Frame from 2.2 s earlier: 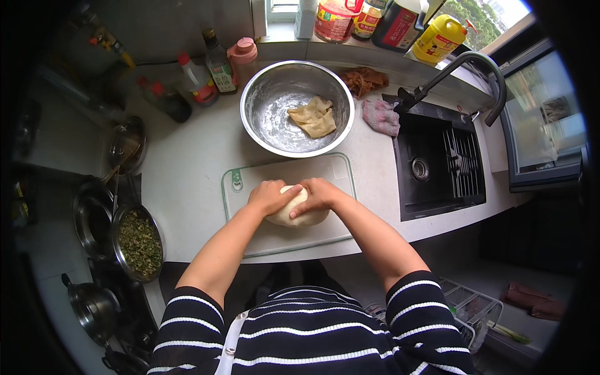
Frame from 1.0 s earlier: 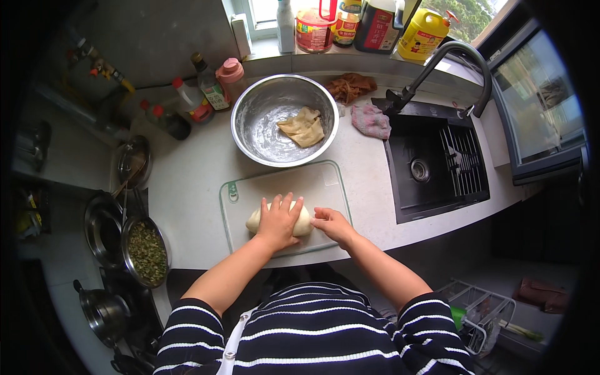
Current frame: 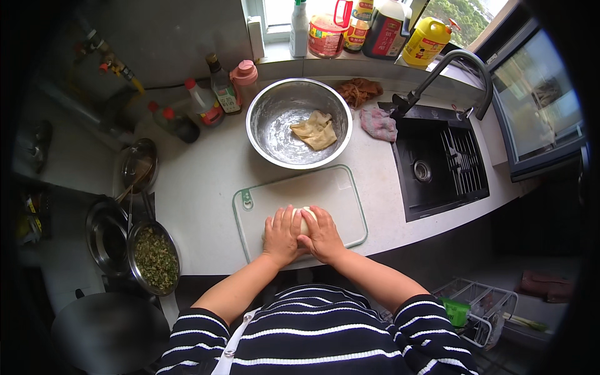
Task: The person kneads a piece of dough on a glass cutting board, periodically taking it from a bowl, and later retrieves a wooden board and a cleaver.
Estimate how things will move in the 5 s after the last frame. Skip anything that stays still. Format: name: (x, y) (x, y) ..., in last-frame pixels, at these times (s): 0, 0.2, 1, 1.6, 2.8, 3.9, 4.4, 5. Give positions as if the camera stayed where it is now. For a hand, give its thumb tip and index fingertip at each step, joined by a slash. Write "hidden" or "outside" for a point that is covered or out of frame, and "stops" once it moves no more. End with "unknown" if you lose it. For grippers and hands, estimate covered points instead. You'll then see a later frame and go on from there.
large white dough lump: (295, 228) (295, 230) (297, 226) (306, 207) (292, 216) (290, 220) (292, 219) (284, 237)
left hand: (308, 247)/(299, 211) (310, 248)/(309, 222) (307, 252)/(302, 204) (307, 228)/(300, 198) (308, 227)/(303, 203) (309, 248)/(311, 200) (310, 222)/(310, 209) (308, 240)/(315, 229)
right hand: (299, 238)/(305, 211) (304, 252)/(311, 224) (309, 239)/(313, 208) (307, 224)/(305, 196) (299, 232)/(311, 198) (306, 230)/(313, 205) (308, 225)/(312, 213) (311, 228)/(297, 215)

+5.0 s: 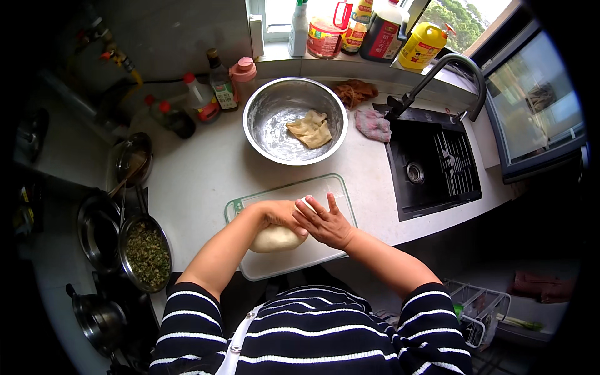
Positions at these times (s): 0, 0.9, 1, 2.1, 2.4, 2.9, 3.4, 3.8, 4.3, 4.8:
large white dough lump: (279, 232) (275, 222) (277, 221) (280, 213) (280, 216) (275, 231) (272, 232) (273, 228) (266, 201) (271, 171)
small white dough piece: hidden (317, 235) (319, 236) (319, 217) stops
left hand: (304, 236)/(310, 225) (304, 232)/(302, 223) (304, 231)/(304, 221) (261, 202)/(258, 192) (257, 211)/(257, 214) (265, 226)/(260, 220) (236, 212)/(244, 209) (272, 234)/(249, 219) (225, 216)/(219, 189) (259, 154)/(255, 152)
right hand: (307, 224)/(294, 210) (308, 242)/(309, 238) (309, 240)/(308, 239) (287, 201)/(301, 188) (284, 192)/(297, 188) (281, 218)/(289, 210) (294, 194)/(293, 205) (281, 218)/(286, 217) (286, 184)/(285, 161) (288, 135)/(275, 145)

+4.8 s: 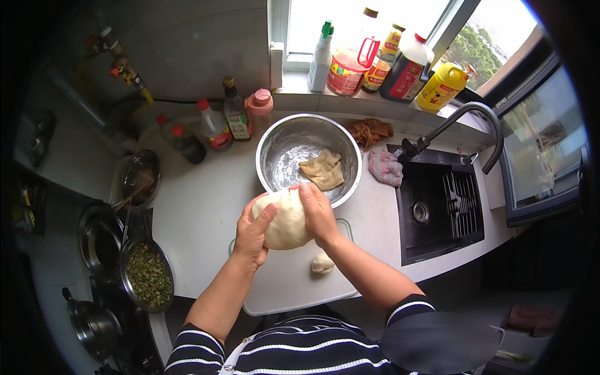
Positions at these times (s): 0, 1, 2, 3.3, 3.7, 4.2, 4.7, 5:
large white dough lump: (283, 219) (308, 164) (295, 173) stops
small white dough piece: (322, 264) (322, 264) (322, 264) (322, 264) (307, 257) (308, 254) (299, 277) (294, 279)
thin beige dough cover sheet: (322, 169) (340, 149) (297, 155) (298, 169) stops
left hand: (273, 203)/(267, 195) (298, 149)/(279, 133) (280, 148)/(272, 146) (292, 253)/(289, 239) (294, 245)/(304, 247) (300, 246)/(305, 244) (283, 248)/(310, 250) (270, 245)/(300, 247)
right hand: (303, 184)/(289, 190) (330, 137)/(332, 135) (309, 148)/(316, 147) (342, 247)/(347, 230) (310, 268)/(311, 255) (315, 241)/(315, 239) (290, 264)/(307, 232) (331, 246)/(311, 223)

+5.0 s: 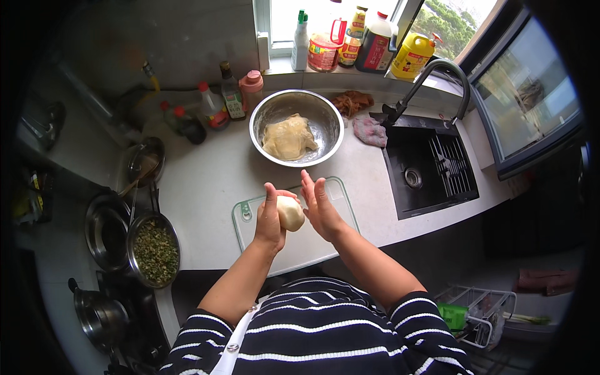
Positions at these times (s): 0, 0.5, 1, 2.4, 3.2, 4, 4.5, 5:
small white dough piece: (290, 213) (318, 204) (289, 210) (304, 223) (304, 226) (297, 219) (298, 226) (297, 235)
left hand: (266, 184)/(294, 191) (285, 185)/(294, 177) (268, 194)/(284, 194) (306, 236)/(300, 227) (300, 232)/(307, 219) (295, 232)/(298, 214) (296, 237)/(297, 220) (294, 245)/(295, 231)
right hand: (320, 180)/(303, 174) (304, 187)/(303, 194) (303, 198)/(304, 185) (323, 196)/(307, 206) (309, 234)/(310, 212) (300, 235)/(301, 213) (308, 234)/(303, 218) (306, 250)/(301, 232)

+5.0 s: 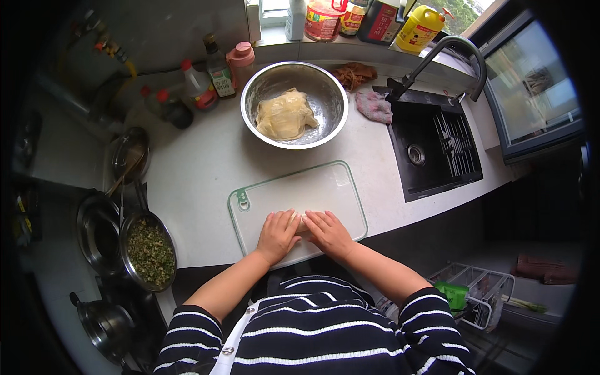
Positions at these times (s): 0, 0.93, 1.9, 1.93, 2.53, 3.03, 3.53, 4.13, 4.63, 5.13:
small white dough piece: (302, 226) (350, 232) hidden hidden hidden hidden hidden hidden hidden hidden
left hand: (298, 235)/(299, 220) (414, 237)/(420, 217) (524, 188)/(522, 190) (525, 187)/(524, 190) (528, 159)/(527, 160) (531, 146)/(530, 147) (531, 139)/(531, 140) (530, 142)/(529, 143) (530, 144)/(529, 145) (530, 148)/(529, 148)
right hand: (311, 238)/(305, 219) (416, 235)/(432, 216) (519, 212)/(525, 206) (520, 212)/(526, 206) (533, 174)/(534, 169) (536, 145)/(535, 144) (531, 140)/(530, 140) (522, 137)/(522, 137) (529, 138)/(527, 138) (539, 139)/(539, 139)

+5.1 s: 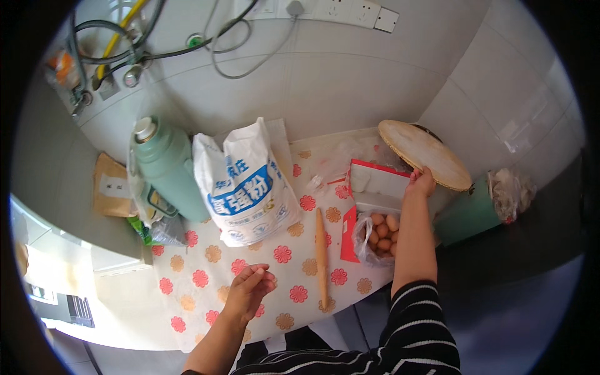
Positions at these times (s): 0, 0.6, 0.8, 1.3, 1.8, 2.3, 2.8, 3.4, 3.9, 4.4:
round wooden board: (425, 155) (223, 312) (191, 327) (204, 311) (204, 305) (204, 305) (204, 305) (204, 305) (204, 305) (221, 295)
white and blue flour bag: (246, 187) (246, 187) (246, 187) (246, 187) (246, 187) (240, 187) (238, 197) (246, 205) (241, 199) (241, 199)
left hand: (260, 270)/(267, 266) (147, 338)/(163, 321) (144, 348)/(154, 339) (162, 338)/(166, 337) (203, 238)/(191, 224) (198, 170)/(192, 155) (211, 181)/(225, 161) (213, 245)/(216, 237) (166, 215)/(136, 187) (205, 355)/(206, 353)
right hand: (424, 167)/(425, 169) (322, 367)/(324, 347) (273, 359)/(271, 347) (269, 326)/(270, 323) (242, 175)/(242, 165) (244, 145)/(249, 134) (278, 184)/(278, 182) (274, 206)/(276, 195) (232, 113)/(232, 93) (260, 262)/(252, 233)

